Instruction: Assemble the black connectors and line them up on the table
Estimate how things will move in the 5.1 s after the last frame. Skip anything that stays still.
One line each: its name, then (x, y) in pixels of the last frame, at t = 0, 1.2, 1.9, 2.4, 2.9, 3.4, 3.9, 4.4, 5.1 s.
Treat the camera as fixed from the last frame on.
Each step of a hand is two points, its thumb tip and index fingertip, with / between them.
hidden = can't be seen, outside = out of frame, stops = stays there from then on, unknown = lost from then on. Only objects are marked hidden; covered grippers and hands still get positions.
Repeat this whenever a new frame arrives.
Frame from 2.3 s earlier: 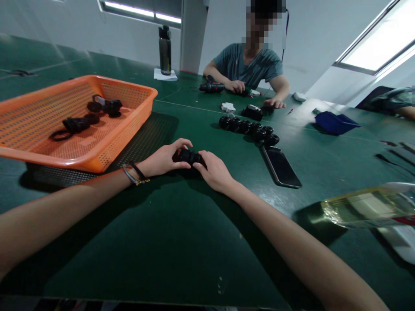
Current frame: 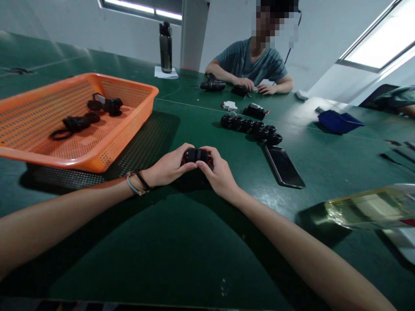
left hand: (201, 164)/(195, 155) (200, 166)/(198, 158) (200, 164)/(198, 158) (198, 161)/(197, 165) (200, 166)/(201, 159) (201, 170)/(198, 159) (200, 165)/(198, 158) (201, 162)/(196, 167) (202, 165)/(197, 168)
right hand: (195, 161)/(197, 152) (200, 164)/(200, 154) (195, 165)/(198, 155) (196, 172)/(197, 155) (199, 170)/(201, 156) (201, 166)/(201, 157) (198, 164)/(199, 155) (197, 171)/(199, 154) (200, 171)/(201, 155)

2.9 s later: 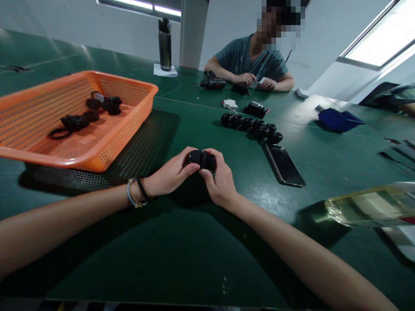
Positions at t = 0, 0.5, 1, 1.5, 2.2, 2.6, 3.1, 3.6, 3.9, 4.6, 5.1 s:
left hand: (202, 165)/(202, 158) (202, 169)/(199, 158) (201, 164)/(199, 157) (203, 161)/(197, 166) (204, 164)/(198, 167) (200, 158)/(200, 167) (201, 163)/(198, 166) (202, 165)/(201, 155) (205, 168)/(200, 156) (202, 162)/(196, 165) (204, 170)/(202, 161)
right hand: (200, 169)/(202, 155) (202, 165)/(202, 156) (199, 163)/(199, 154) (199, 171)/(200, 153) (201, 170)/(202, 154) (199, 174)/(200, 155) (201, 169)/(202, 155) (203, 162)/(203, 154) (205, 160)/(198, 159) (201, 170)/(201, 152) (203, 168)/(203, 155)

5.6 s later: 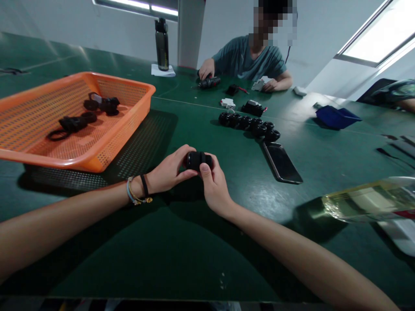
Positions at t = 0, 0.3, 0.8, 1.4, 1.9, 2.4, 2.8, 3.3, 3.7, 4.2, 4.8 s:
left hand: (202, 173)/(198, 159) (198, 164)/(197, 155) (198, 161)/(196, 164) (199, 168)/(199, 158) (201, 167)/(197, 156) (199, 160)/(193, 166) (200, 166)/(197, 162) (200, 173)/(197, 160) (196, 158)/(196, 157) (195, 156)/(194, 168) (197, 162)/(196, 164)
right hand: (202, 164)/(198, 159) (194, 165)/(198, 154) (196, 171)/(197, 153) (199, 166)/(200, 154) (201, 159)/(197, 157) (196, 168)/(198, 153) (200, 166)/(199, 155) (201, 162)/(196, 160) (194, 161)/(197, 155) (196, 168)/(198, 152) (197, 166)/(199, 154)

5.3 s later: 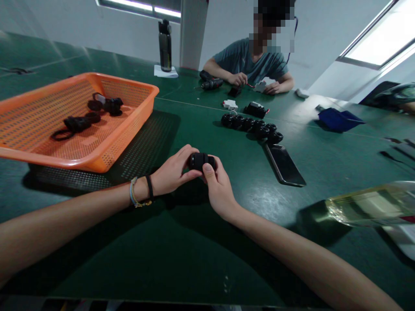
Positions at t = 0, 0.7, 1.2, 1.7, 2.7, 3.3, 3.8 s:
black connector with cap: (202, 162) (204, 159) (204, 162) (203, 164) (195, 158) (218, 145) (228, 118)
left hand: (205, 174)/(200, 161) (203, 161)/(197, 168) (206, 169)/(202, 166) (207, 179)/(201, 161) (194, 167)/(195, 152) (194, 169)/(196, 165) (195, 170)/(197, 166)
right hand: (204, 164)/(200, 162) (203, 170)/(202, 155) (206, 172)/(204, 156) (208, 167)/(202, 160) (206, 161)/(199, 151) (217, 147)/(213, 142) (228, 147)/(222, 137)

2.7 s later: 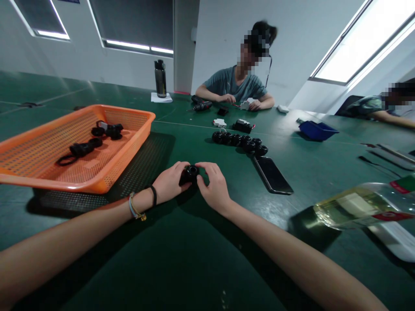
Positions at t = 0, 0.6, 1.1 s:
black connector with cap: (189, 174) (211, 161) (217, 137)
left hand: (189, 182)/(190, 168) (189, 184)/(192, 180) (191, 185)/(192, 181)
right hand: (199, 176)/(193, 168) (209, 163)/(205, 158) (220, 162)/(214, 153)

